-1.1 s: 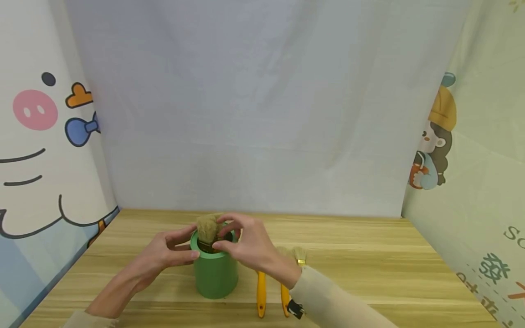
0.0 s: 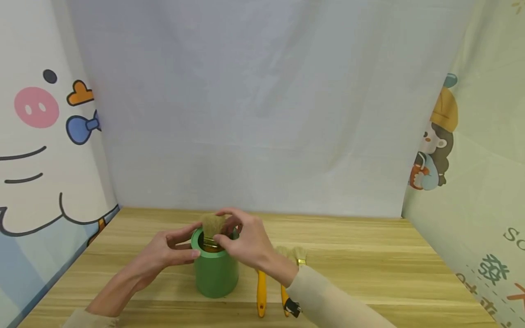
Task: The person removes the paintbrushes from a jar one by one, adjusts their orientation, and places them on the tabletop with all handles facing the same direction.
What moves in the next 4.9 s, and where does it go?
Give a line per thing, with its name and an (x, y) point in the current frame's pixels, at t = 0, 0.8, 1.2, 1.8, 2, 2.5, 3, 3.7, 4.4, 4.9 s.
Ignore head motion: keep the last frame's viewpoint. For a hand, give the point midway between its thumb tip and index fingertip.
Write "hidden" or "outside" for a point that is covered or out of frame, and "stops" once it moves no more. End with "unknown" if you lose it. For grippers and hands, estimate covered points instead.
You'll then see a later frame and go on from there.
wide yellow-handled paintbrush with fluffy bristles: (211, 237) (211, 236) (215, 230) (223, 213) (227, 207) (239, 189) (263, 194) (293, 228) (322, 250) (327, 267)
right hand: (214, 223) (215, 221) (219, 211) (227, 191) (230, 183) (244, 166) (268, 172) (293, 202) (318, 222) (321, 236)

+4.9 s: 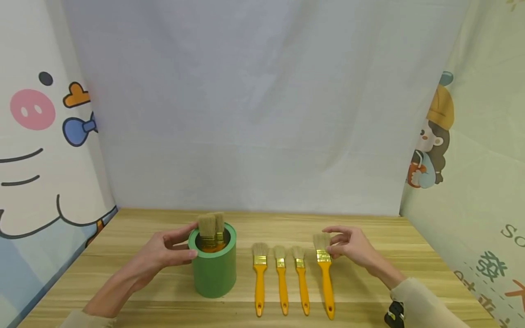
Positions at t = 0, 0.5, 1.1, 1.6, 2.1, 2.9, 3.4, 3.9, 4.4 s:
right hand: (318, 235) (318, 240) (316, 244) (316, 246) (316, 247) (316, 247) (316, 242) (284, 234) (237, 233)

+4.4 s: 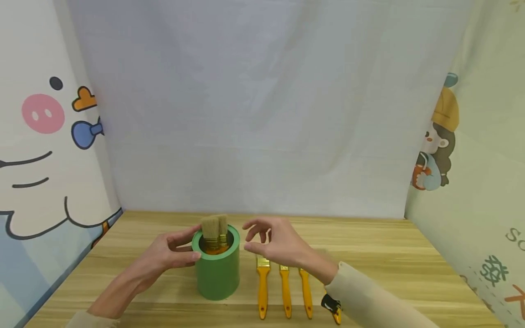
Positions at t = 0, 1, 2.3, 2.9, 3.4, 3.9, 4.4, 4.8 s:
yellow-handled paintbrush: (212, 237) (209, 234) (217, 231) (228, 213) (247, 192) (276, 205) (297, 227) (316, 242)
right hand: (241, 234) (210, 226) (217, 213) (229, 191) (250, 171) (276, 184) (297, 204) (314, 215)

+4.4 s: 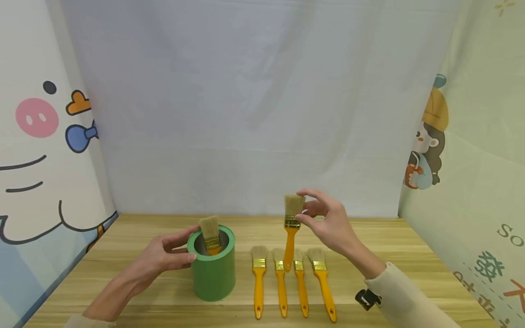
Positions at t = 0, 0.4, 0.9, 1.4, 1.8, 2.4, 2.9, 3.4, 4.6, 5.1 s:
yellow-handled paintbrush: (291, 227) (309, 242) (334, 252) (349, 264) (349, 270) (345, 272) (342, 274) (341, 274) (336, 265) (336, 265)
right hand: (290, 204) (307, 215) (331, 224) (341, 234) (339, 241) (334, 245) (332, 247) (331, 248) (330, 236) (300, 231)

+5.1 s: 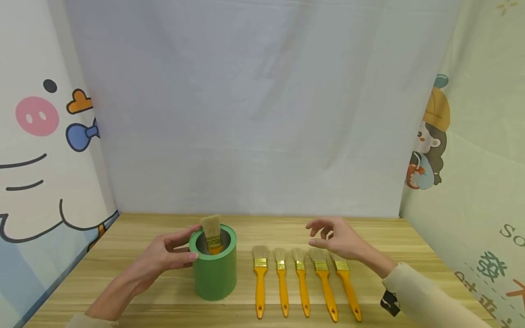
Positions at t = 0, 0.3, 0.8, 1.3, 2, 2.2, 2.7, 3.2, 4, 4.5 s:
right hand: (301, 231) (272, 230) (236, 224) (220, 219) (209, 222) (207, 224) (210, 226) (211, 226) (215, 220) (215, 211)

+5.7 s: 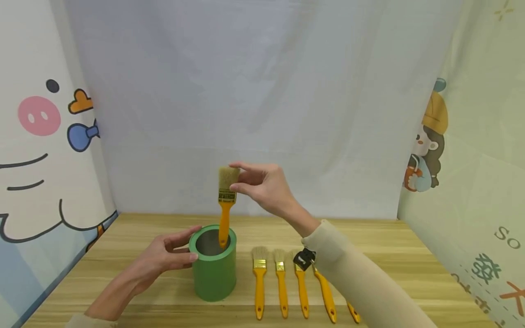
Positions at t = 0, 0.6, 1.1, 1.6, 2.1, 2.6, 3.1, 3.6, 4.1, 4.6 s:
yellow-handled paintbrush: (226, 202) (248, 191) (274, 214) (292, 232) (324, 244) (356, 255) (366, 267) (367, 273) (363, 274) (362, 275)
right hand: (229, 176) (251, 167) (274, 189) (290, 206) (319, 214) (347, 223) (353, 235) (353, 242) (349, 246) (349, 249)

